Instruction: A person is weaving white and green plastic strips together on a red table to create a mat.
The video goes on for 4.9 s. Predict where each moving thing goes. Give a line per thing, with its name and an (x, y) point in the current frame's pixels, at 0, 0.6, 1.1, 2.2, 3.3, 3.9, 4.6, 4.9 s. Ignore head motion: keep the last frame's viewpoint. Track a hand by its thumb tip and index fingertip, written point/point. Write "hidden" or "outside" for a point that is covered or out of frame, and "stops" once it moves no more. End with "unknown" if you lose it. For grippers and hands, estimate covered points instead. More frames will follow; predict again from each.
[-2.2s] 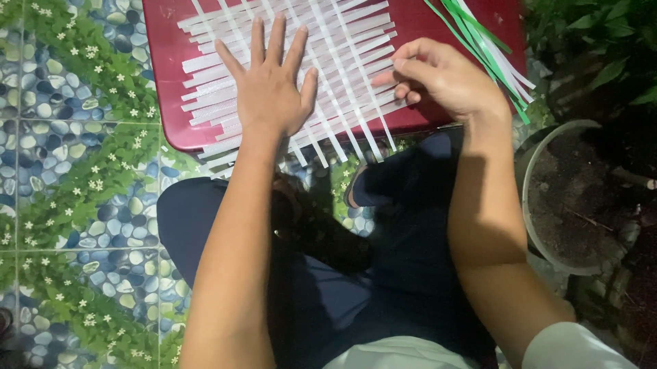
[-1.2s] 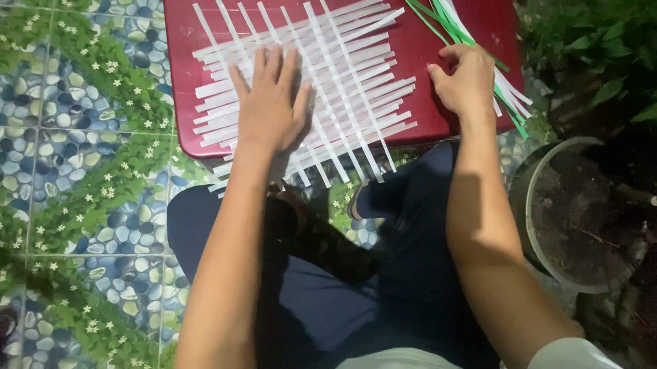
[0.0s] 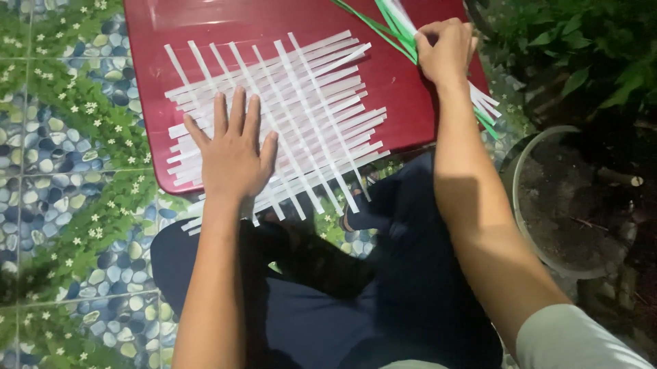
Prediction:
white plastic strip: (439, 53) (441, 47) (424, 47) (384, 36) (364, 32) (341, 14) (362, 19) (355, 17)
left hand: (276, 130)/(256, 93) (274, 132)/(255, 94) (281, 84)/(253, 39) (298, 104)/(278, 69) stops
right hand: (420, 34)/(418, 34) (425, 28)/(424, 28) (405, 7)/(403, 7) (338, 37)/(324, 42) (310, 35)/(305, 41) (300, 34)/(301, 38) (299, 41)/(296, 39) (295, 42)/(291, 40)

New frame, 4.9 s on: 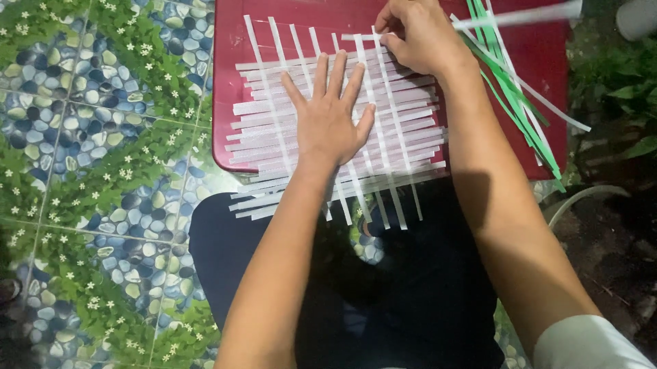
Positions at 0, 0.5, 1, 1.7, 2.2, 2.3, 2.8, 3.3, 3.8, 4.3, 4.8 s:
white plastic strip: (459, 25) (455, 31) (448, 34) (455, 26) (442, 39) (442, 39) (439, 47) (420, 52) (424, 50) (415, 30) (411, 32)
right hand: (384, 35)/(381, 32) (389, 33)/(383, 29) (405, 31)/(404, 25) (403, 29)/(397, 27) (375, 41)/(373, 33) (365, 44)/(369, 37) (361, 40)/(369, 40) (364, 29)/(370, 49) (344, 38)/(351, 36) (345, 37)/(345, 31) (346, 41)/(346, 29)

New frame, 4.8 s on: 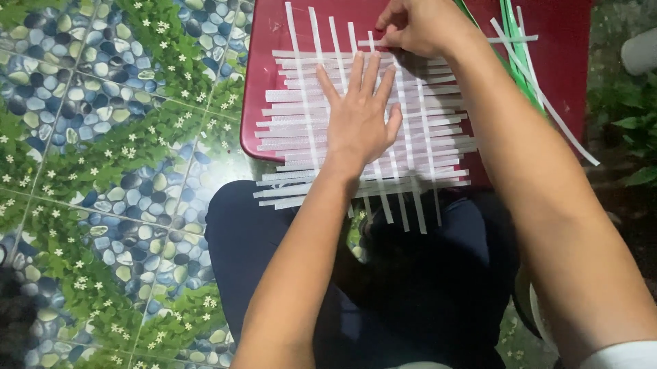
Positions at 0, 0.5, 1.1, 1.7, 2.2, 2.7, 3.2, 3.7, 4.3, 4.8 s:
white plastic strip: (448, 41) (447, 55) (438, 50) (425, 48) (422, 49) (418, 36) (416, 24) (412, 48) (410, 47) (395, 41)
left hand: (401, 107)/(392, 64) (397, 103)/(390, 66) (398, 103)/(390, 66) (396, 101)/(386, 74) (395, 102)/(386, 74) (393, 100)/(381, 86) (393, 98)/(378, 97) (394, 99)/(377, 96) (393, 99)/(376, 97) (391, 103)/(375, 110)
right hand: (382, 42)/(381, 30) (384, 37)/(384, 44) (377, 40)/(378, 43) (340, 36)/(341, 26) (344, 35)/(345, 24) (341, 36)/(342, 41) (348, 30)/(344, 29) (349, 38)/(341, 39) (335, 44)/(324, 34) (339, 36)/(331, 46)

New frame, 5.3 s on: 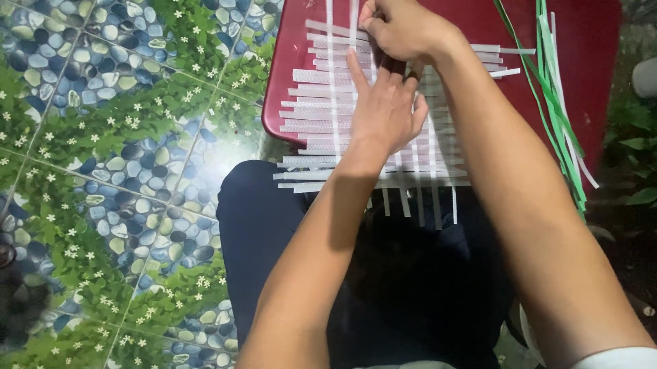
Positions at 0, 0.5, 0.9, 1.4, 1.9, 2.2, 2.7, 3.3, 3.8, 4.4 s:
white plastic strip: (421, 42) (420, 44) (417, 45) (416, 32) (412, 30) stops
left hand: (422, 95)/(404, 94) (420, 101)/(400, 102) (414, 104)/(396, 105) (420, 102)/(401, 98) (414, 101)/(409, 84) (424, 94)/(416, 62) (420, 100)/(409, 85) (424, 106)/(408, 102) (429, 102)/(411, 94) (424, 96)/(409, 69)
right hand: (373, 20)/(368, 30) (361, 21)/(359, 14) (342, 18)/(369, 22) (354, 26)/(358, 23) (336, 32)/(319, 14) (346, 28)/(325, 12) (336, 117)/(320, 12) (344, 142)/(322, 19) (344, 128)/(331, 11) (390, 29)/(378, 28)

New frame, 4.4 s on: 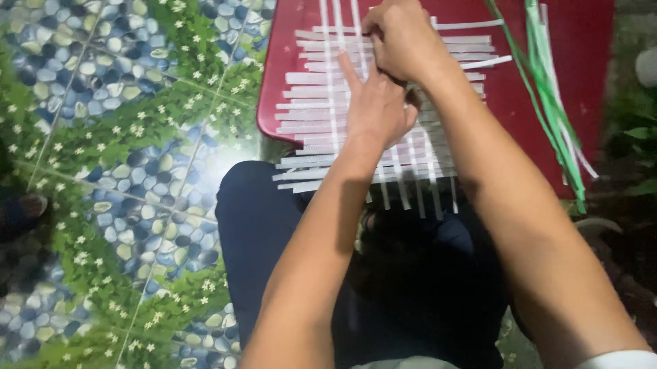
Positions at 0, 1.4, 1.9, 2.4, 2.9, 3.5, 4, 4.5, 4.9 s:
white plastic strip: (398, 29) (401, 35) (401, 35) (393, 35) (392, 33) (389, 32) (386, 34) stops
left hand: (414, 94)/(399, 69) (416, 92)/(403, 44) (424, 91)/(402, 33) (419, 86)/(395, 35) (417, 84)/(392, 37) (420, 82)/(386, 32) stops
right hand: (377, 31)/(366, 30) (390, 18)/(384, 18) (394, 29)/(389, 2) (453, 51)/(449, 33) (453, 60)/(440, 31) (451, 55)/(442, 23) (454, 32)/(463, 30) (457, 35)/(463, 34) (477, 23)/(487, 41)

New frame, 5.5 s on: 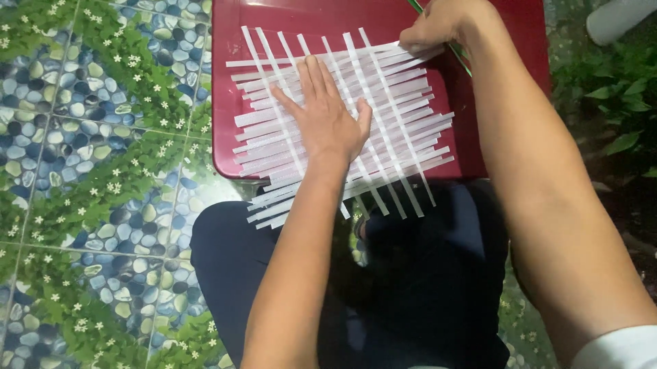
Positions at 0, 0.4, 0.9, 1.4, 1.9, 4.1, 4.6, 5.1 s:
right hand: (415, 46)/(434, 38) (411, 30)/(428, 24) (421, 43)/(424, 39) (401, 17)/(391, 13) (388, 41)/(389, 44) (373, 31)/(364, 35) unknown

